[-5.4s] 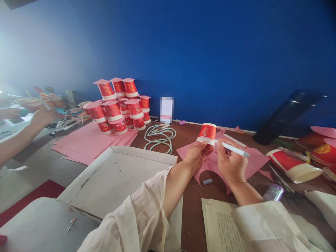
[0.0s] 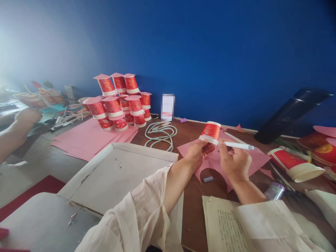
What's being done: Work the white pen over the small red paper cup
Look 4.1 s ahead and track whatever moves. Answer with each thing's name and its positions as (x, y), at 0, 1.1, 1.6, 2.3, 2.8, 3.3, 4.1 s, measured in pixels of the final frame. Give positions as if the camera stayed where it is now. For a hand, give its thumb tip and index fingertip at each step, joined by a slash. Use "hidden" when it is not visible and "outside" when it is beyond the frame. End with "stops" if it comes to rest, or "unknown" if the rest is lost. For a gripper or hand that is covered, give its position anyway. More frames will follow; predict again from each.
white pen: (237, 146) (236, 146) (234, 147) (234, 148) (231, 147) (232, 146) (235, 148)
left hand: (207, 140)/(209, 140) (206, 140)/(208, 141) (207, 140)/(209, 141) (207, 139)/(208, 139) (213, 140)/(214, 142) stops
right hand: (221, 142)/(220, 141) (219, 142)/(219, 141) (220, 141)/(219, 139) (221, 142)/(220, 138) (217, 143)/(216, 139) (217, 143)/(216, 139) (228, 140)/(229, 135)

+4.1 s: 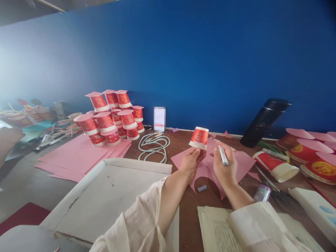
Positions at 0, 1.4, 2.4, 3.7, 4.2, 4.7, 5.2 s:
small red paper cup: (199, 138) (194, 144) (198, 148) stops
white pen: (223, 155) (222, 155) (216, 159) stops
left hand: (202, 147)/(203, 149) (191, 142)/(194, 141) (201, 147)/(204, 144) stops
right hand: (216, 148)/(216, 143) (211, 150)/(211, 146) (207, 153)/(207, 145) stops

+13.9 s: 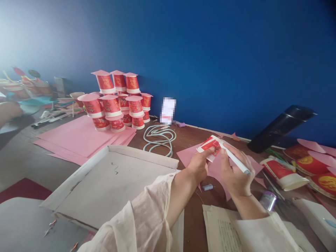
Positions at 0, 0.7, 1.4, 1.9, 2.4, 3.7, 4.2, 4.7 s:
small red paper cup: (209, 148) (210, 148) (210, 147) (210, 148) (211, 148) (210, 147) (212, 148) (220, 152)
white pen: (235, 160) (235, 159) (234, 158) (236, 160) (236, 159) (236, 158) (246, 158) (243, 160)
right hand: (223, 152)/(223, 145) (222, 152)/(223, 145) (221, 152)/(222, 147) (222, 152)/(223, 146) (223, 152)/(224, 146) (223, 151)/(223, 145) (238, 148)/(239, 142) (230, 146)/(223, 142)

